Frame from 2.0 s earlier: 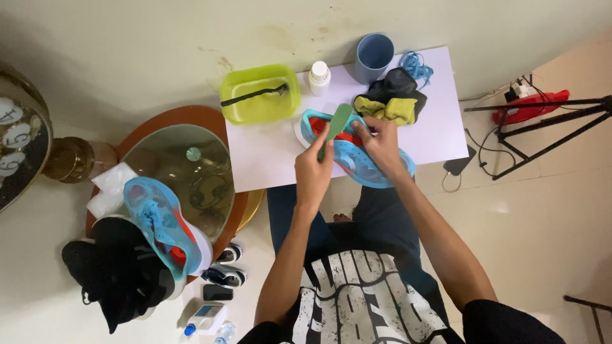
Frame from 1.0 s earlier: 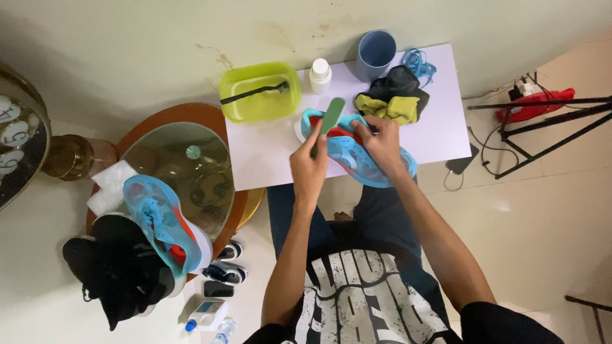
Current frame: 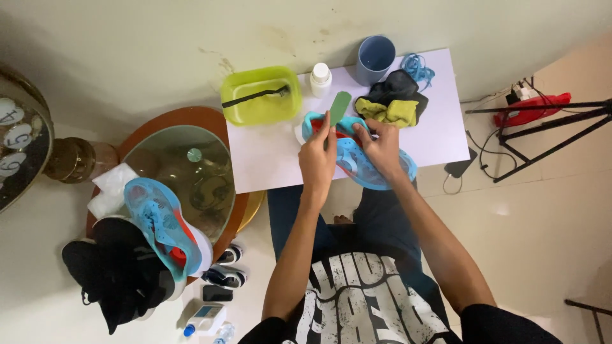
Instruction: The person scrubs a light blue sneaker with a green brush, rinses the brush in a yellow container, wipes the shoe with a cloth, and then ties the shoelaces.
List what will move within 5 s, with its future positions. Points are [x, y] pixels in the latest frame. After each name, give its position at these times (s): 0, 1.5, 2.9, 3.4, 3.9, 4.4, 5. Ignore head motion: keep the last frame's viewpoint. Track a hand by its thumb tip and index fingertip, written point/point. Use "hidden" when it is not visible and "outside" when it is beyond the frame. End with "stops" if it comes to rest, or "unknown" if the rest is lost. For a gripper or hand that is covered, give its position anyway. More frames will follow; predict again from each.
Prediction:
green brush: [336, 116] [344, 134] [350, 131] [340, 137] [321, 127] [332, 117] [327, 114]
left hand: [332, 131]/[329, 113] [338, 151]/[336, 133] [344, 147]/[341, 129] [334, 153]/[332, 134] [317, 140]/[315, 122] [328, 132]/[327, 115] [323, 128]/[319, 112]

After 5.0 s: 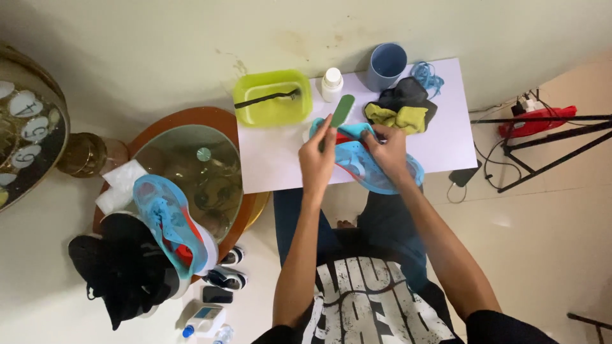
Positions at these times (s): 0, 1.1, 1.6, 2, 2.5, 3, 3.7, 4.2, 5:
green brush: [338, 118] [280, 109] [259, 97] [267, 108] [273, 110] [289, 132] [302, 144] [296, 152] [297, 156]
left hand: [335, 131]/[331, 115] [279, 119]/[278, 124] [255, 113]/[246, 98] [267, 128]/[255, 107] [274, 133]/[255, 113] [291, 152]/[280, 136] [298, 158]/[294, 149] [287, 161]/[288, 151] [288, 157]/[289, 154]
right hand: [365, 133]/[362, 136] [364, 136]/[354, 125] [358, 136]/[352, 125] [360, 134]/[353, 127] [358, 137]/[352, 113] [342, 147]/[350, 143] [355, 128]/[352, 130] [334, 127]/[338, 133] [324, 133]/[333, 136]

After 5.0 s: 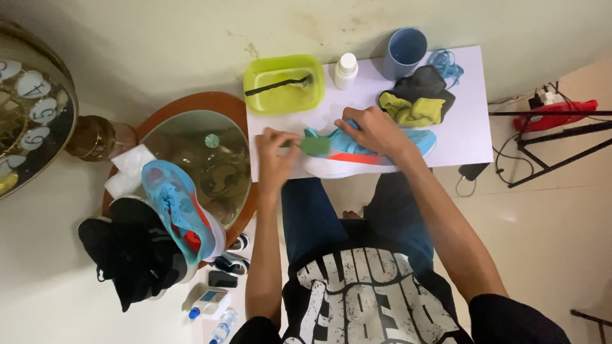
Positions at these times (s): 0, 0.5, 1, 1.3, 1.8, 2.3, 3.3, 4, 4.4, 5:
light blue sneaker: [368, 153] [368, 154] [368, 153] [367, 155] [368, 155] [366, 157] [358, 150] [349, 151] [353, 150] [358, 141]
green brush: [308, 145] [302, 138] [305, 138] [303, 138] [313, 145] [278, 110] [274, 100] [267, 100] stops
yellow and dark gray cloth: [417, 97] [417, 97] [417, 97] [417, 97] [417, 97] [417, 97] [417, 97] [417, 97] [420, 99] [357, 133]
left hand: [298, 146]/[300, 143] [288, 136]/[293, 138] [293, 138]/[294, 139] [290, 138]/[294, 140] [300, 143]/[302, 145] [264, 120]/[265, 116] [274, 118]/[256, 104] [331, 173]/[328, 152] [335, 189]/[316, 185] [323, 145]/[317, 171]
right hand: [336, 122]/[346, 126] [338, 122]/[347, 126] [339, 121]/[348, 125] [339, 122]/[347, 125] [338, 123]/[347, 126] [339, 124]/[348, 129] [342, 164]/[355, 167] [378, 127]/[374, 129] [406, 108]/[399, 93] [380, 144]/[370, 140]

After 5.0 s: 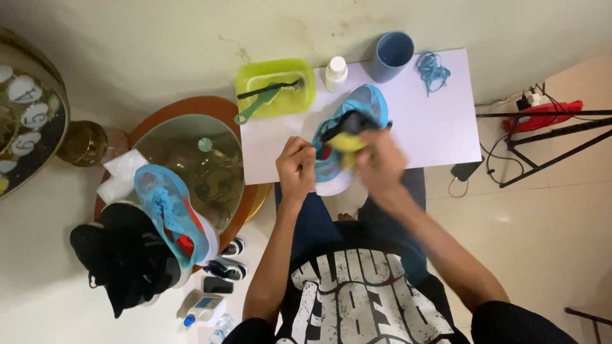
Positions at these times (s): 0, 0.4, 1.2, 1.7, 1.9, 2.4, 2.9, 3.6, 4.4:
light blue sneaker: [348, 140] [342, 145] [333, 134] stops
yellow and dark gray cloth: [348, 133] [336, 133] [390, 125] stops
light blue shoelace: [432, 71] [432, 71] [432, 71] [432, 71] [432, 71] [432, 71] [432, 71] [406, 72] [293, 117]
left hand: [315, 144]/[309, 171] [317, 145]/[312, 176] [353, 169]/[334, 182] [276, 126]/[268, 129] [259, 119]/[246, 97] [254, 113]/[243, 104] [264, 111]/[244, 100] [289, 115]/[284, 101] [290, 123]/[297, 129]
right hand: [371, 144]/[362, 140] [355, 132]/[351, 126] [339, 136]/[337, 118] [345, 142]/[340, 122] [348, 138]/[339, 123] [358, 125]/[352, 116] [415, 85]/[409, 73] [410, 74]/[409, 68] [396, 59]/[386, 71]

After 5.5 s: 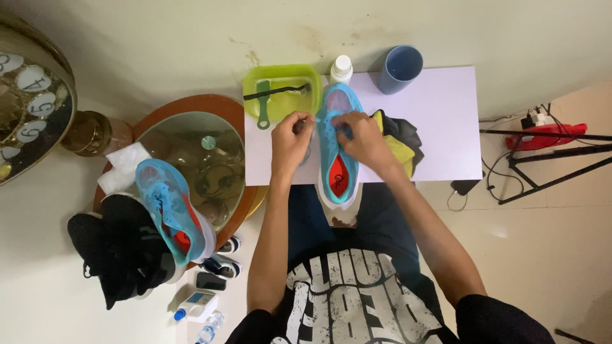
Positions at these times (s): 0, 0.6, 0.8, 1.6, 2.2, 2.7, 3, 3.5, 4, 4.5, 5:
light blue shoelace: [308, 128] [290, 139] [290, 141] [317, 125] [314, 124] [314, 123] [318, 123] [287, 138] [302, 153] [305, 158] [326, 124]
left hand: [312, 119]/[313, 119] [343, 134]/[329, 120] [335, 148]/[330, 119] [316, 124]/[325, 113] [313, 122]/[319, 111] [319, 121]/[321, 122] [320, 124]/[319, 126] [328, 121]/[324, 120] [324, 123]/[328, 120] [329, 117]/[330, 119] [343, 128]/[327, 122]
right hand: [336, 134]/[331, 123] [335, 136]/[340, 132] [339, 123]/[337, 126] [332, 155]/[338, 163] [332, 136]/[329, 124] [333, 128]/[328, 121] [333, 127]/[328, 119] [331, 127]/[327, 120] [334, 123]/[333, 120] stops

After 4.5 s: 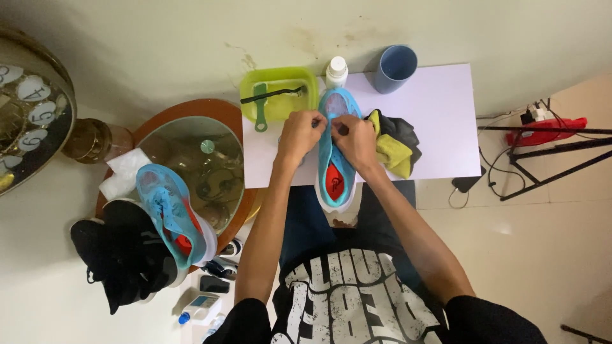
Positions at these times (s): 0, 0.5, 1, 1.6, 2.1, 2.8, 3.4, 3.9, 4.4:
light blue shoelace: [301, 161] [321, 126] [284, 142] [288, 142] [287, 145] [292, 148] stops
left hand: [325, 119]/[326, 121] [339, 129]/[323, 123] [323, 126]/[320, 122] [345, 112]/[350, 111] [344, 129]/[343, 126] [342, 129]/[346, 128] [343, 129]/[346, 126] [342, 130]/[343, 133] [345, 129]/[347, 129]
right hand: [330, 126]/[330, 123] [330, 124]/[333, 123] [338, 117]/[339, 116] [357, 105]/[350, 103] [336, 155]/[353, 117] [340, 141]/[350, 123] [355, 132]/[354, 130] [355, 133]/[350, 124] [356, 134]/[351, 124]

